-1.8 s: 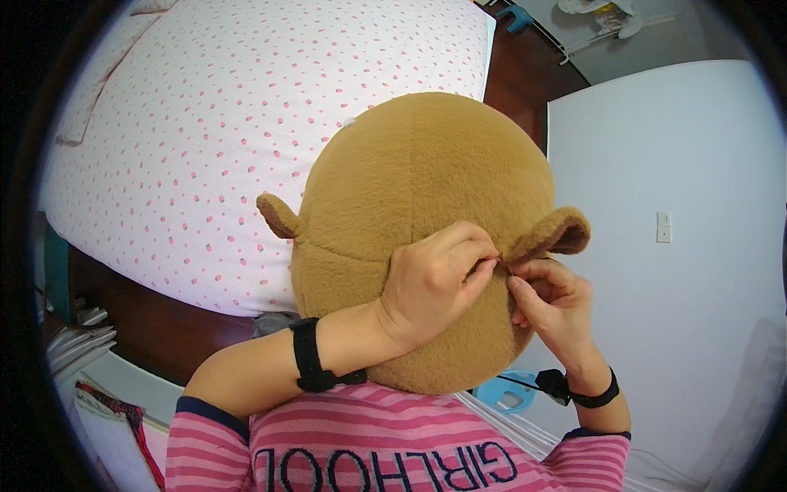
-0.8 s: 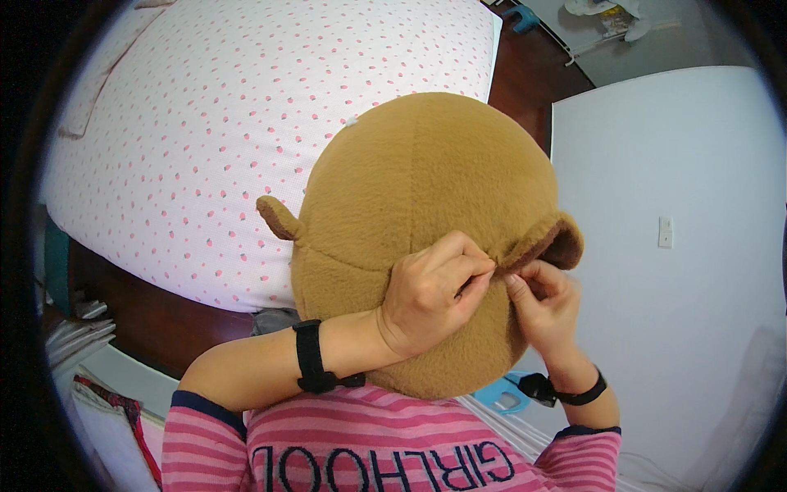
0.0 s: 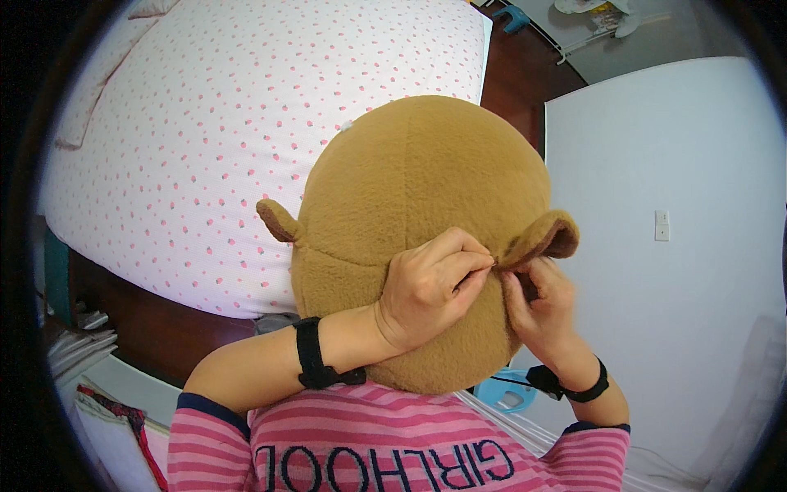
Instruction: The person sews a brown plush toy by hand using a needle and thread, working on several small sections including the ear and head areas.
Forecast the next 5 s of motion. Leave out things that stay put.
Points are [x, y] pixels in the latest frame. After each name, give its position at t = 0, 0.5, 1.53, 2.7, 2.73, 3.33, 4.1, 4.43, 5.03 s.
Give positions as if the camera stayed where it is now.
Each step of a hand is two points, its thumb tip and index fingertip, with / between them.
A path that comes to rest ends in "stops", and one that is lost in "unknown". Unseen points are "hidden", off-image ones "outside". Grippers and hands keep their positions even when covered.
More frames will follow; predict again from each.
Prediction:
brown plush toy: [421, 237] [417, 239] [409, 262] [415, 266] [413, 265] [399, 267] [396, 272] [402, 261] [420, 248]
sewing needle with brown thread: [542, 203] [568, 157] hidden [441, 233] [447, 228] [652, 23] hidden hidden [491, 205]
left hand: [479, 267]/[484, 260] [473, 252]/[480, 245] [471, 274]/[474, 264] [433, 254]/[433, 246] [435, 264]/[434, 257] [409, 261]/[410, 252] [432, 269]/[426, 245] [429, 242]/[418, 228] [409, 242]/[397, 236]
right hand: [501, 273]/[508, 268] [565, 160]/[559, 151] [487, 234]/[488, 234] [442, 213]/[442, 212] [453, 176]/[450, 180] [659, 29]/[664, 22] [552, 119]/[553, 109] [516, 264]/[521, 258] [493, 209]/[488, 204]

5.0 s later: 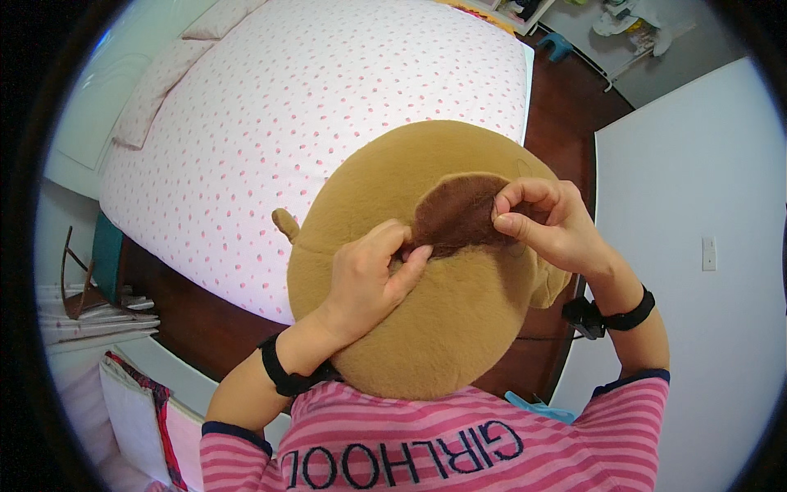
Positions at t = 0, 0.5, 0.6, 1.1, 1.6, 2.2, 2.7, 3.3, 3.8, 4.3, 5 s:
brown plush toy: [427, 256] [411, 250] [401, 250] [397, 251] [398, 249] [397, 245] [399, 248] stops
sewing needle with brown thread: [494, 216] [473, 221] [484, 223] [476, 237] [468, 250] [463, 250] [461, 248] [466, 255] [463, 254] [460, 257] [457, 262]
left hand: [419, 251]/[410, 245] [428, 264]/[434, 245] [433, 266]/[437, 238] [432, 265]/[432, 239] [441, 276]/[441, 261] [443, 282]/[443, 267] [445, 289]/[445, 275] [445, 295]/[447, 279] [438, 283]/[435, 272] [433, 275]/[434, 263] [436, 271]/[436, 263]
right hand: [495, 220]/[493, 217] [485, 196]/[486, 198] [486, 216]/[488, 217] [476, 222]/[463, 213] [511, 250]/[483, 231] [507, 248]/[478, 230] [498, 244]/[475, 229] [478, 242]/[466, 241] [471, 251]/[464, 246] [467, 254]/[460, 247] [465, 260]/[456, 250]

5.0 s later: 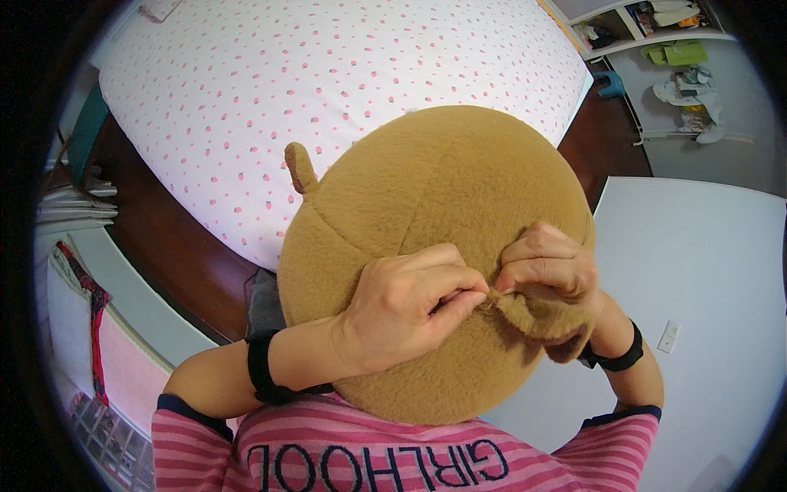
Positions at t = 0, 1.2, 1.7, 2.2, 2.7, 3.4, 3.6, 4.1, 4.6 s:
left hand: [471, 295]/[478, 288] [463, 319]/[479, 309] [461, 321]/[480, 311] [472, 305]/[485, 293] [474, 301]/[488, 288] [477, 302]/[486, 292] [471, 305]/[481, 296] [471, 300]/[478, 292] [471, 291]/[475, 283]
right hand: [504, 294]/[504, 283] [524, 293]/[510, 273] [527, 295]/[510, 273] [525, 294]/[511, 273] [523, 289]/[509, 269] stops

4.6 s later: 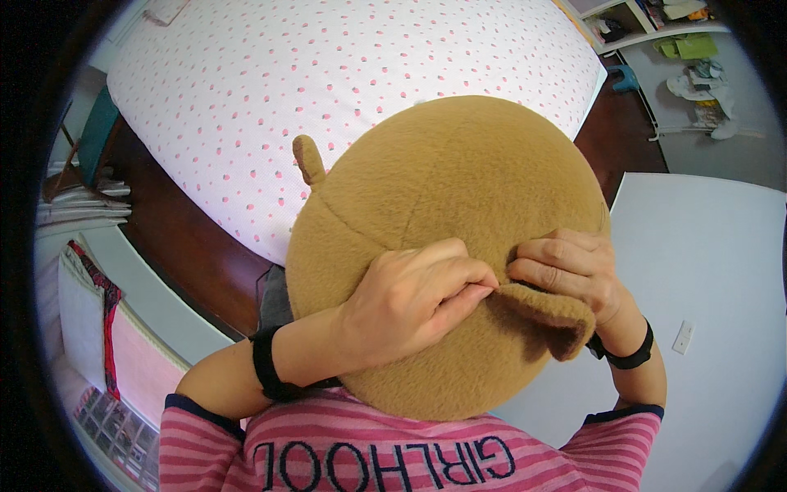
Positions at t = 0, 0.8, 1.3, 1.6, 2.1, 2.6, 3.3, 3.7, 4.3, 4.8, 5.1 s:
brown plush toy: [449, 251] [442, 254] [442, 262] [444, 262] [447, 259] [455, 258] [455, 265] [459, 268] [458, 262] stops
left hand: [481, 288]/[485, 280] [483, 269]/[483, 263] [498, 282]/[503, 273] [496, 278]/[496, 271] [511, 274]/[504, 264] [516, 257]/[512, 257] [501, 275]/[498, 271] [487, 284]/[487, 274] [491, 273]/[487, 270] stops
right hand: [536, 287]/[517, 265] [512, 294]/[503, 273] [519, 285]/[516, 261] [521, 278]/[521, 255] [526, 268]/[524, 245] [541, 266]/[533, 241] [517, 287]/[510, 263] [519, 273]/[513, 256] [518, 272]/[513, 250] [511, 278]/[508, 255] [518, 275]/[515, 252]

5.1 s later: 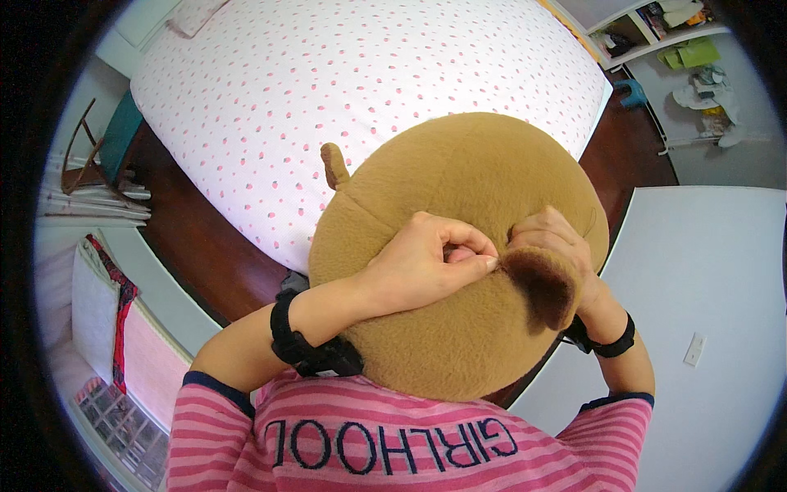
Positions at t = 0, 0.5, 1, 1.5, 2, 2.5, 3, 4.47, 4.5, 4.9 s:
brown plush toy: [457, 252] [462, 251] [463, 254] [462, 256] [461, 257] [461, 254] [459, 253] [483, 231] stops
left hand: [486, 262]/[483, 261] [489, 278]/[494, 263] [483, 278]/[486, 271] [478, 284]/[486, 276] [484, 279]/[487, 272] [493, 288]/[489, 269] [496, 281]/[490, 261] [498, 231]/[513, 214] [498, 230]/[514, 213] [491, 238]/[503, 213]
right hand: [516, 268]/[512, 245] [524, 266]/[515, 242] [534, 270]/[517, 248] [543, 272]/[525, 249] [526, 277]/[515, 255] [524, 274]/[514, 254] [513, 276]/[506, 258] [537, 261]/[531, 228] [535, 259]/[528, 228] [508, 272]/[505, 245]

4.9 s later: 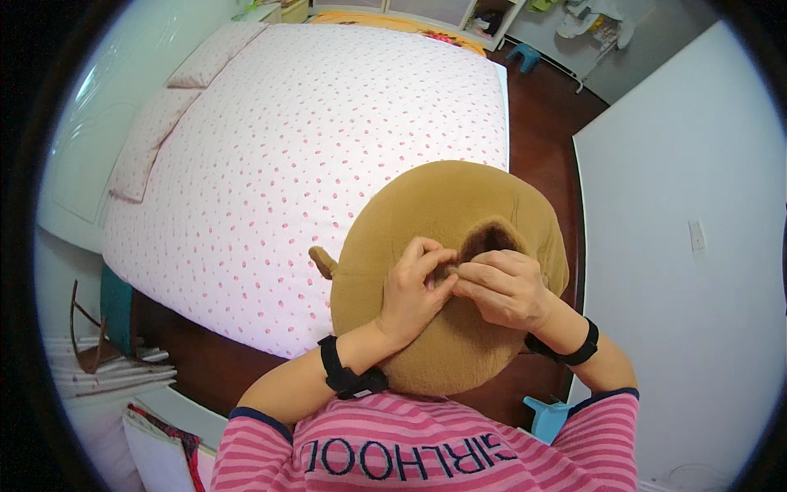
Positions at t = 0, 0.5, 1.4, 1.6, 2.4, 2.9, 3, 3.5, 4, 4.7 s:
sewing needle with brown thread: [454, 278] [571, 347] [683, 413] [683, 419] [508, 276] [497, 226] [484, 240] [505, 242] [480, 238] [518, 295]
left hand: [453, 279]/[452, 260] [450, 278]/[449, 263] [460, 253]/[458, 240] [459, 250]/[456, 238] [460, 251]/[453, 242] [436, 242]/[432, 239] [440, 238]/[433, 236] [404, 243]/[409, 233] [456, 251]/[458, 241] [487, 288]/[498, 272]
right hand: [470, 298]/[458, 285] [458, 295]/[452, 283] [690, 411]/[695, 403] [689, 412]/[694, 404] [525, 271]/[525, 268] [498, 228]/[496, 227] [494, 236]/[492, 233] [506, 242]/[506, 235] [488, 246]/[486, 237] [525, 298]/[525, 293]

